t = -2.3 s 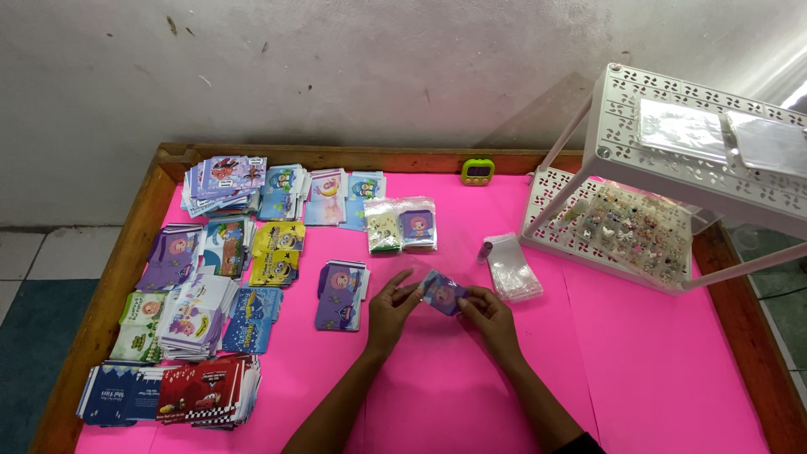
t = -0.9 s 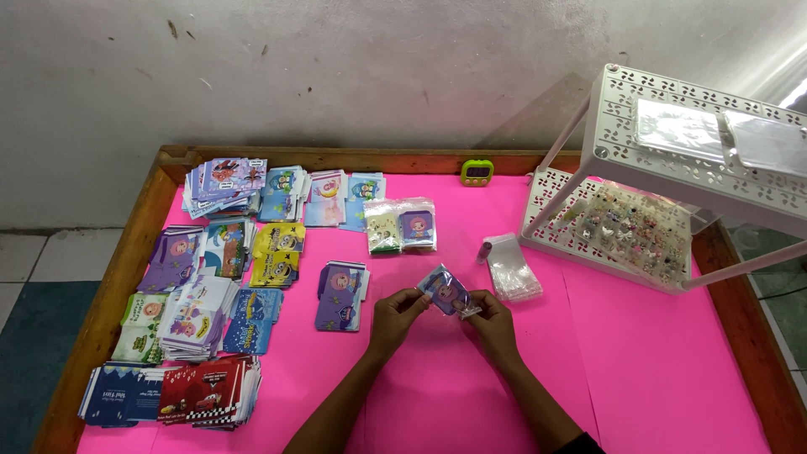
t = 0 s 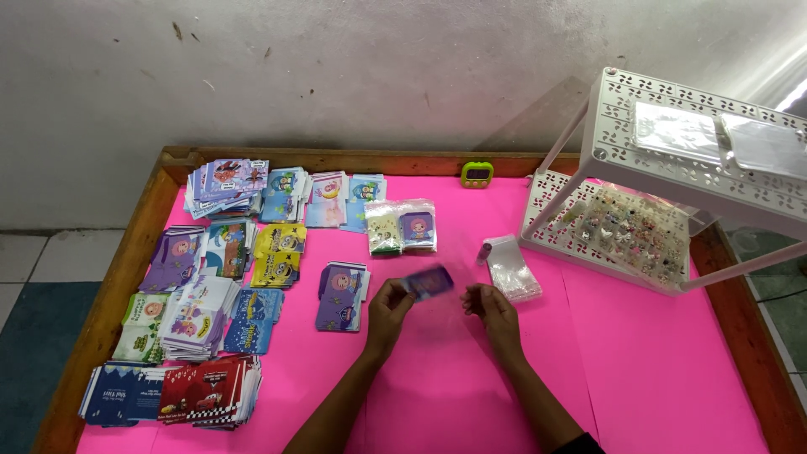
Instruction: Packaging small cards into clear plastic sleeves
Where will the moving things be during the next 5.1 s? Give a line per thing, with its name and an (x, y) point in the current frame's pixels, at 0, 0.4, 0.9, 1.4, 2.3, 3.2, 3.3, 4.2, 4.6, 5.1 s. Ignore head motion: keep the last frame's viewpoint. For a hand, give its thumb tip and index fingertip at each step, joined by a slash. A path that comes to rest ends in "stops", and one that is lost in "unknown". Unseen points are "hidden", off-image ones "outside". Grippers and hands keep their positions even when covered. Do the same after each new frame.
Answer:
purple cartoon card in clear sleeve: (429, 282) (445, 294) (434, 326) (417, 316) (454, 306) (447, 309) (447, 309) (449, 304) (439, 284) (442, 281)
left hand: (412, 295)/(413, 288) (449, 315)/(438, 293) (446, 308)/(444, 304) (416, 294)/(419, 292) (436, 309)/(438, 303) (429, 304)/(432, 299) (429, 305)/(433, 300) (429, 306)/(434, 297) (432, 302)/(433, 294) (431, 298)/(432, 289)
right hand: (484, 289)/(468, 287) (454, 307)/(452, 301) (448, 316)/(442, 319) (443, 330)/(446, 339) (472, 293)/(476, 277) (472, 293)/(473, 288) (475, 292)/(471, 287) (468, 297)/(481, 276) (454, 305)/(455, 300) (451, 302)/(448, 294)

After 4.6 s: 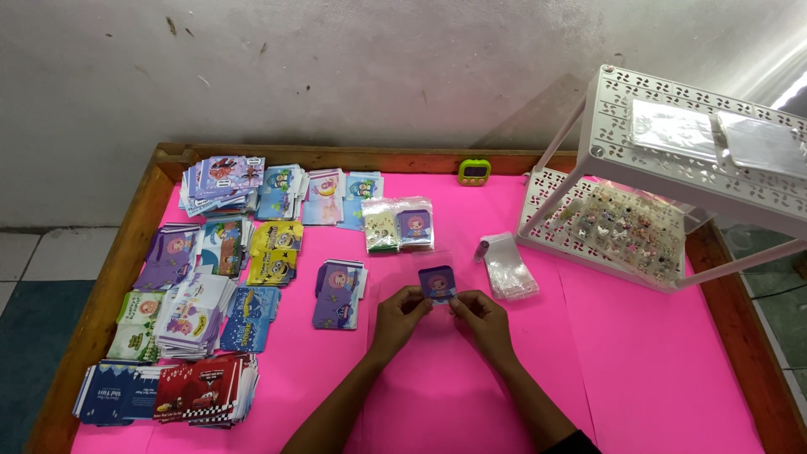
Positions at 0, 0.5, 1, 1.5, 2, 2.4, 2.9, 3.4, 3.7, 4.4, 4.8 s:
purple cartoon card in clear sleeve: (438, 282) (441, 279) (417, 226) stops
unfolded purple card with white back: (335, 296) (335, 296) (335, 296) (335, 296) (335, 296) (330, 295) (334, 282) (346, 257) (420, 314) (428, 306) (428, 304)
small glue stick: (480, 251) (480, 251) (480, 251) (480, 251) (480, 251) (480, 251) (480, 251) (480, 251) (478, 253) (476, 315) (467, 324)
left hand: (431, 301)/(432, 292) (429, 296)/(430, 287) (426, 294)/(420, 286) (426, 295)/(421, 288) (424, 297)/(422, 290) (374, 279)/(358, 272) (349, 278)/(348, 279) (339, 267)/(338, 266) (410, 296)/(419, 294) (432, 318)/(443, 305) (433, 317)/(440, 305)
right hand: (452, 303)/(453, 298) (449, 300)/(446, 292) (428, 241)/(438, 235) (424, 240)/(440, 238) (407, 250)/(416, 230) (430, 301)/(440, 279) (441, 308)/(448, 294) (455, 304)/(455, 295) (473, 264)/(502, 242) (466, 316)/(468, 299) (455, 322)/(461, 315)

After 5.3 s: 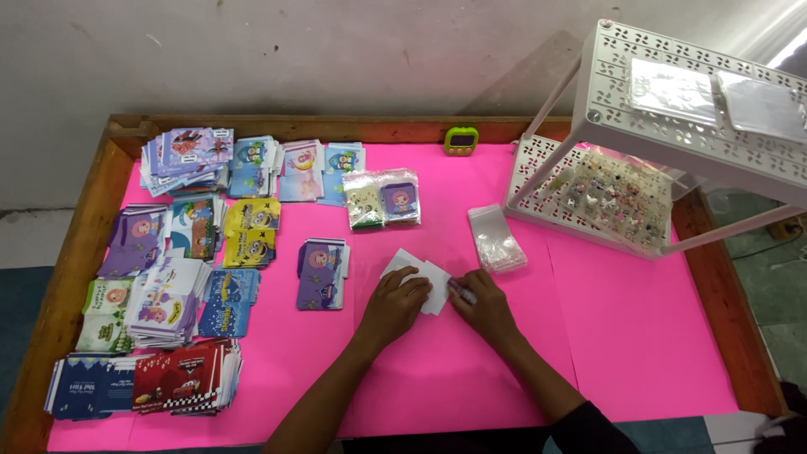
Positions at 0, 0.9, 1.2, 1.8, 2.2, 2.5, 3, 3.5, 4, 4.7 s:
small glue stick: (463, 293) (447, 276) (438, 269) (448, 322) (451, 316) (456, 283) (447, 280) (459, 287) (462, 292) (443, 276)
left hand: (425, 294)/(429, 289) (425, 295)/(429, 292) (425, 295)/(430, 291) (426, 296)/(430, 290) (426, 295)/(429, 289) (427, 296)/(429, 289) (426, 295)/(428, 291) (426, 294)/(428, 288) (426, 294)/(425, 272) (425, 296)/(428, 285)
right hand: (451, 293)/(457, 286) (436, 275)/(441, 268) (425, 269)/(431, 261) (436, 321)/(440, 312) (438, 316)/(444, 309) (443, 284)/(451, 276) (436, 280)/(442, 272) (446, 287)/(453, 278) (448, 292)/(456, 286) (432, 277)/(438, 269)

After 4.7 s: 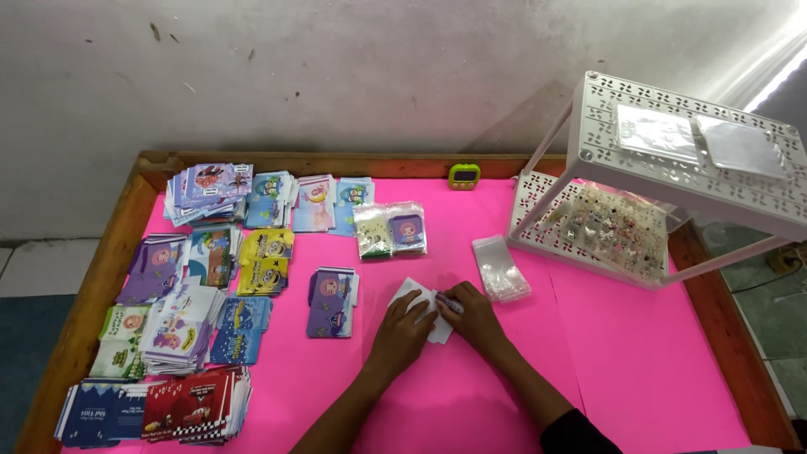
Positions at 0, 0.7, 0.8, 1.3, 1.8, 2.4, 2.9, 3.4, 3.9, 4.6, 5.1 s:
small glue stick: (450, 304) (452, 304) (464, 312) (465, 327) (465, 323) (450, 301) (469, 316) (469, 322) (462, 313) (445, 295) (465, 332)
right hand: (439, 305)/(445, 297) (439, 306)/(446, 297) (452, 313)/(458, 305) (455, 331)/(462, 319) (452, 324)/(458, 315) (439, 302)/(444, 293) (457, 318)/(463, 309) (456, 325)/(463, 316) (451, 316)/(457, 308) (433, 296)/(438, 289) (453, 333)/(459, 325)

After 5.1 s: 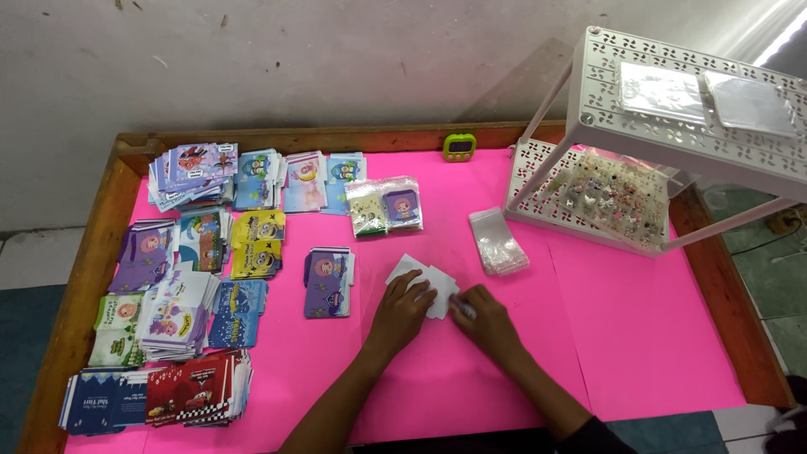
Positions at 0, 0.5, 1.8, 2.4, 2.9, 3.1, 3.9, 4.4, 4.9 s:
small glue stick: (463, 308) (466, 296) (444, 276) (457, 316) (455, 319) (459, 285) (466, 314) (461, 321) (471, 245)
left hand: (431, 300)/(434, 293) (430, 299)/(434, 294) (431, 300)/(434, 294) (431, 300)/(435, 294) (430, 300)/(434, 294) (432, 301)/(435, 293) (435, 304)/(433, 282) (433, 305)/(435, 294) (416, 313)/(439, 294)
right hand: (451, 309)/(457, 301) (453, 299)/(459, 291) (431, 278)/(437, 268) (444, 321)/(447, 310) (440, 323)/(445, 312) (446, 287)/(452, 278) (452, 318)/(458, 309) (450, 322)/(454, 314) (455, 251)/(465, 240)

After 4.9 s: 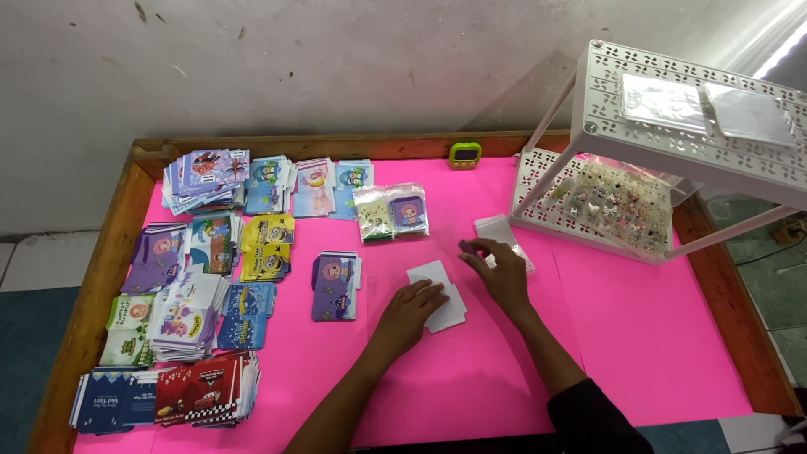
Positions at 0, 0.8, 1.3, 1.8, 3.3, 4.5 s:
left hand: (421, 317)/(444, 298) (440, 317)/(446, 300) (439, 316)/(445, 303) (434, 316)/(445, 313) (435, 321)/(444, 315) (425, 323)/(441, 308)
right hand: (460, 255)/(470, 244) (475, 248)/(499, 240) (455, 308)/(458, 305) (454, 306)/(459, 304) (456, 311)/(462, 305) (435, 327)/(444, 335)

